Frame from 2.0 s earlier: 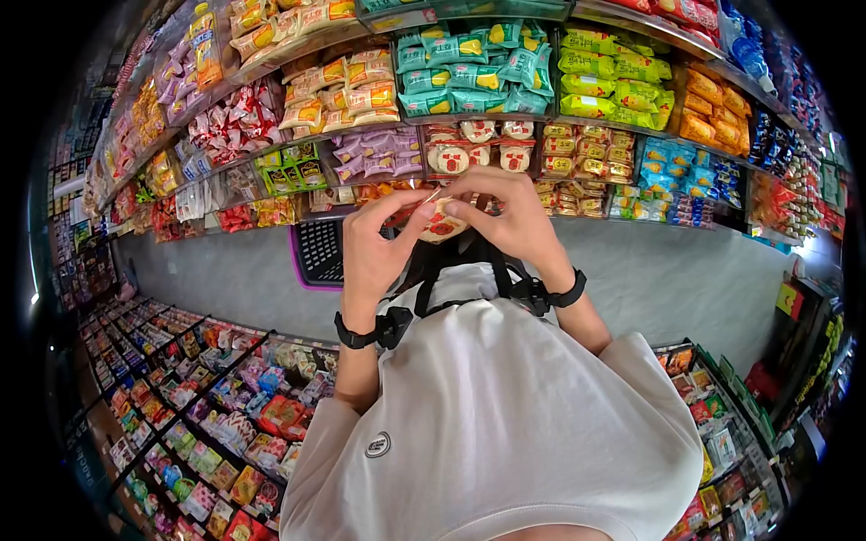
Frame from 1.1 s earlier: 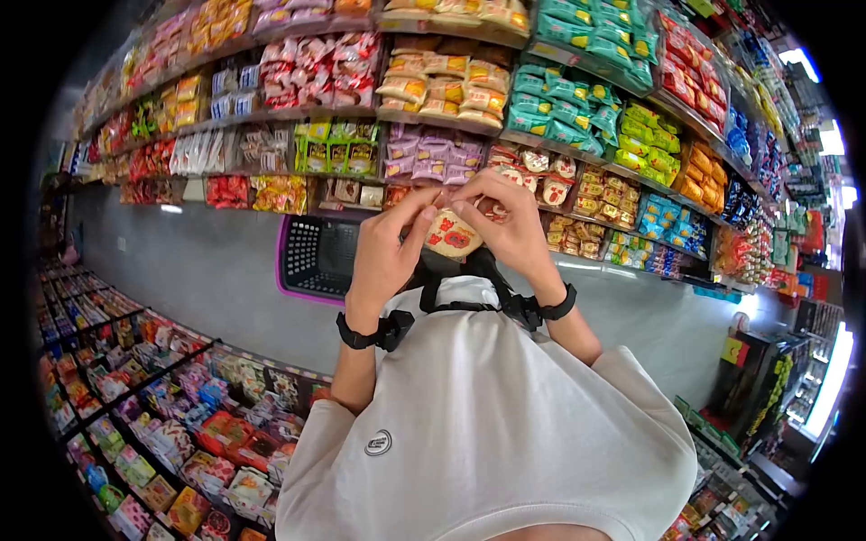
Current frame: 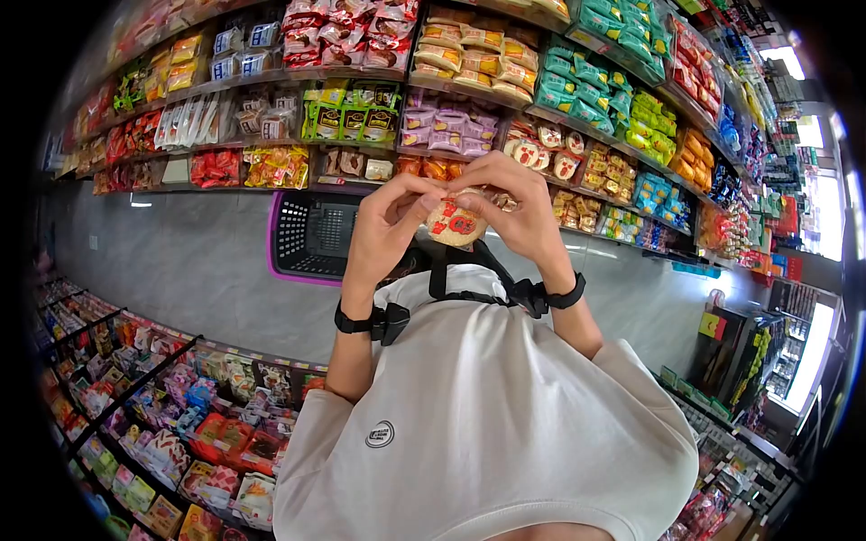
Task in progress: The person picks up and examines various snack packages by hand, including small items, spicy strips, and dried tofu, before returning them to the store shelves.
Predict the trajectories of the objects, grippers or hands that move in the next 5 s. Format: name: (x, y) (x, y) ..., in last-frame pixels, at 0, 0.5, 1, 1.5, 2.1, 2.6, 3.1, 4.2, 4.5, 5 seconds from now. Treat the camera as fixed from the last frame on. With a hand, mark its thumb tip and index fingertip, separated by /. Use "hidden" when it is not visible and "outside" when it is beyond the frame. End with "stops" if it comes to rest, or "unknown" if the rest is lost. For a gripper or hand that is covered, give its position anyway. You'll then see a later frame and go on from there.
round white cake in clear wrapper with red print: (455, 220) (508, 218) (560, 217) (590, 197) (619, 188) (616, 176) (627, 177) (627, 179) (612, 182) (574, 197)
left hand: (435, 196)/(441, 193) (494, 203)/(492, 191) (554, 198)/(552, 178) (576, 177)/(569, 165) (612, 173)/(609, 162) (608, 165)/(603, 155) (627, 159)/(617, 139) (628, 176)/(633, 155) (609, 175)/(608, 156) (566, 182)/(561, 174)
right hand: (462, 196)/(458, 181) (512, 198)/(509, 179) (565, 196)/(567, 185) (605, 187)/(607, 176) (631, 180)/(634, 171) (627, 169)/(629, 161) (636, 169)/(637, 163) (633, 169)/(638, 168) (619, 172)/(623, 163) (588, 186)/(587, 181)

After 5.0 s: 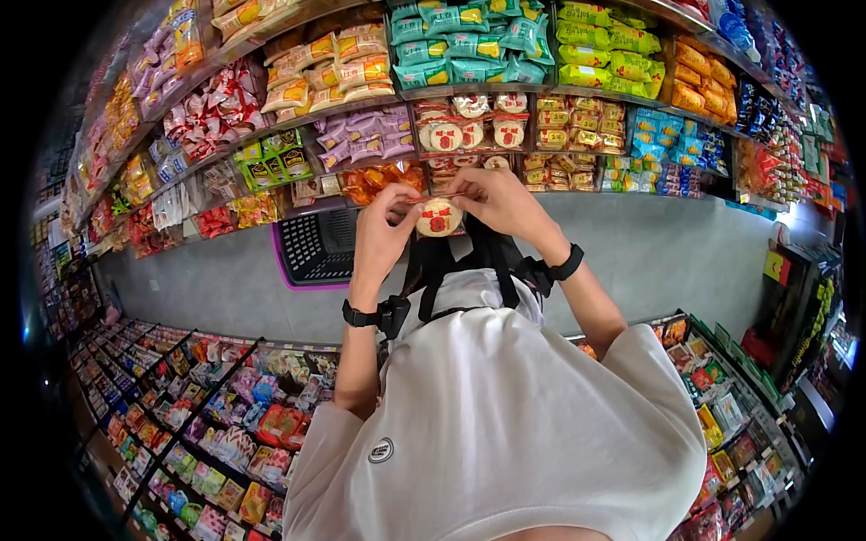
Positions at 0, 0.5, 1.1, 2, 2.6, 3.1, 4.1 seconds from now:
round white cake in clear wrapper with red print: (437, 218) (476, 164) (503, 129) stops
small lilac Swiss roll packet: hidden hidden (389, 141) (359, 159) (346, 156) (207, 347) (181, 371)
left hand: (420, 204)/(414, 193) (442, 188)/(435, 168) (404, 200)/(401, 188) (305, 263)/(303, 253) (285, 335)/(283, 327) (275, 308)/(256, 291) (248, 332)/(231, 306)
right hand: (456, 197)/(456, 188) (498, 158)/(498, 150) (495, 128)/(500, 115) (389, 161)/(383, 152) (362, 156)/(362, 135) (282, 301)/(252, 281) (253, 331)/(229, 307)

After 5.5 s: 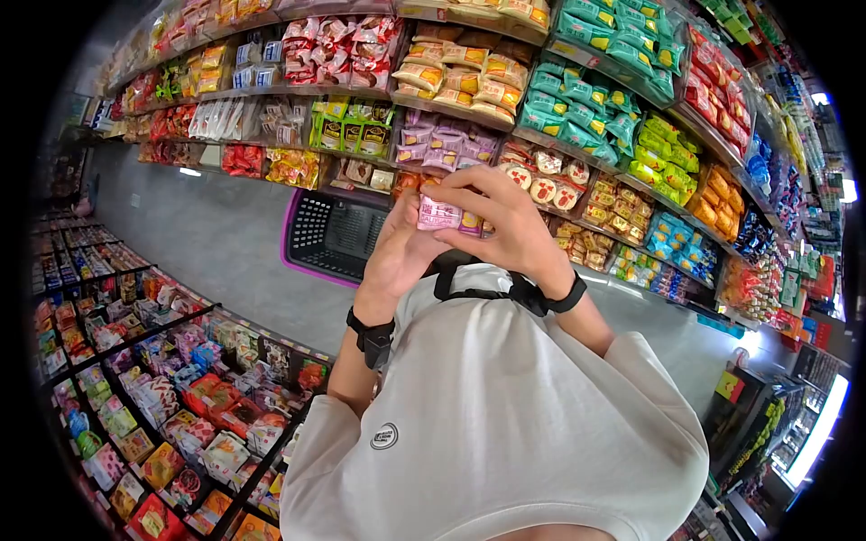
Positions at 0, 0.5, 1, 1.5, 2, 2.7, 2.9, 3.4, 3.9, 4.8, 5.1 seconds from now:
small lilac Swiss roll packet: (448, 215) (498, 195) (511, 191) (492, 191) (458, 177) (399, 198) (366, 198) (318, 201) (325, 210) (465, 161) (466, 164)
left hand: (407, 202)/(428, 185) (445, 184)/(465, 167) (468, 168)/(496, 153) (451, 165)/(493, 160) (419, 158)/(460, 150) (358, 179)/(404, 174) (333, 186)/(372, 176) (287, 192)/(327, 179) (298, 197)/(335, 188) (355, 199)/(366, 193) (327, 218)/(334, 210)
right hand: (445, 232)/(431, 186) (503, 221)/(505, 165) (516, 211)/(520, 163) (493, 212)/(496, 159) (479, 196)/(487, 140) (429, 190)/(431, 177) (394, 192)/(393, 175) (336, 209)/(340, 194) (346, 220)/(343, 197) (466, 173)/(475, 154) (460, 175)/(473, 162)

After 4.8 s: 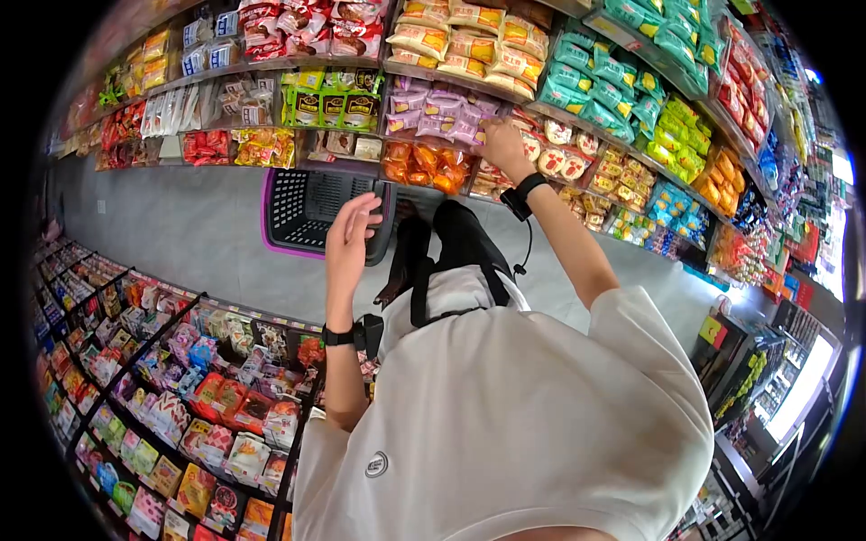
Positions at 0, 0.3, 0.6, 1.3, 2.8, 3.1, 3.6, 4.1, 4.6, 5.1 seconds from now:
orange pouch of spicy strips: hidden hidden hidden outside outside (458, 524) (421, 517) (415, 517) (406, 523) (472, 531)
left hand: (364, 205)/(374, 194) (331, 229)/(336, 216) (285, 288)/(285, 277) (457, 484)/(452, 483) (496, 537)/(497, 536) (472, 517)/(475, 518) (437, 514)/(439, 514) (432, 514)/(436, 513) (428, 526)/(426, 535) (474, 530)/(475, 532)
right hand: (474, 146)/(483, 125) (463, 145)/(476, 130) (469, 143)/(477, 134) (407, 312)/(405, 310) (414, 482)/(414, 483) (438, 505)/(433, 506) (415, 504)/(408, 505) (413, 514)/(407, 512) (405, 520)/(397, 519) (475, 533)/(474, 536)

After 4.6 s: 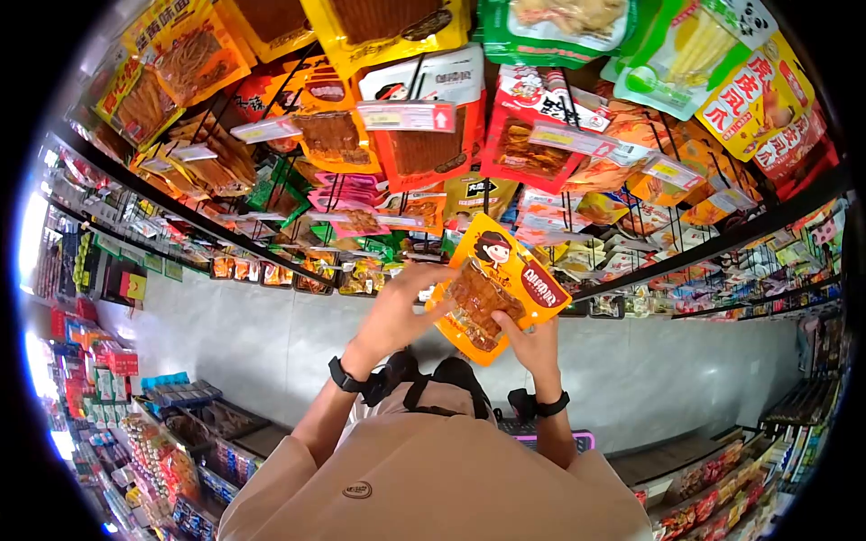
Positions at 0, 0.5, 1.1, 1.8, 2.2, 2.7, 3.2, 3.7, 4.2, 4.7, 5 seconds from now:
orange pouch of spicy strips: (492, 291) (342, 252) (303, 240) (280, 244) (311, 177) (317, 166) (322, 169) (326, 139) stops
left hand: (448, 304)/(450, 265) (345, 301)/(338, 255) (263, 249)/(251, 210) (251, 246)/(259, 233) (266, 150)/(276, 142) (274, 136)/(283, 130) (275, 131)/(284, 131) (273, 163)/(266, 145) (253, 267)/(260, 256) (258, 291)/(265, 281) (268, 305)/(273, 296)
right hand: (494, 312)/(508, 292) (340, 302)/(340, 273) (293, 250)/(308, 234) (269, 197)/(286, 177) (308, 132)/(317, 125) (291, 126)/(300, 123) (297, 122)/(307, 119) (311, 126)/(334, 94) (437, 150)/(492, 135) (425, 200)/(439, 189) (362, 252)/(372, 235)

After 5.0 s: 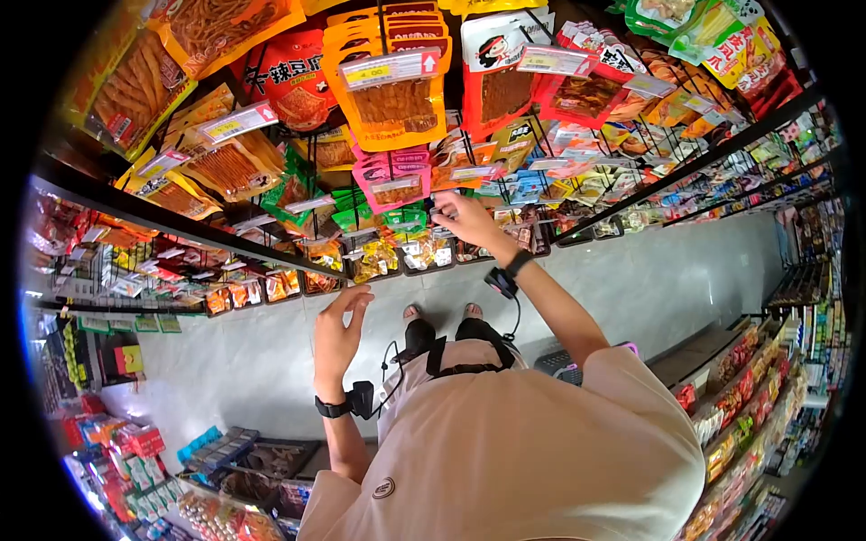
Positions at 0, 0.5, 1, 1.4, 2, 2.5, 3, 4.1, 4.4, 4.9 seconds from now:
pink pouch of dried tofu: (395, 185) (386, 197) (411, 303) (378, 342) (355, 388) (360, 379) (383, 324) (433, 282) (412, 296) (452, 314)
left hand: (364, 298)/(366, 286) (399, 363)/(398, 353) (394, 339)/(375, 322) (337, 391)/(340, 384) (307, 433)/(310, 424) (313, 426)/(315, 413) (364, 387)/(344, 357) (411, 328)/(385, 313) (436, 304)/(426, 297) (464, 312)/(456, 301)
right hand: (434, 215)/(435, 196) (411, 196)/(421, 195) (453, 293)/(446, 287) (389, 384)/(387, 365) (338, 435)/(329, 404) (349, 427)/(340, 395) (383, 368)/(381, 344) (460, 291)/(451, 272) (466, 332)/(450, 303) (475, 282)/(465, 274)

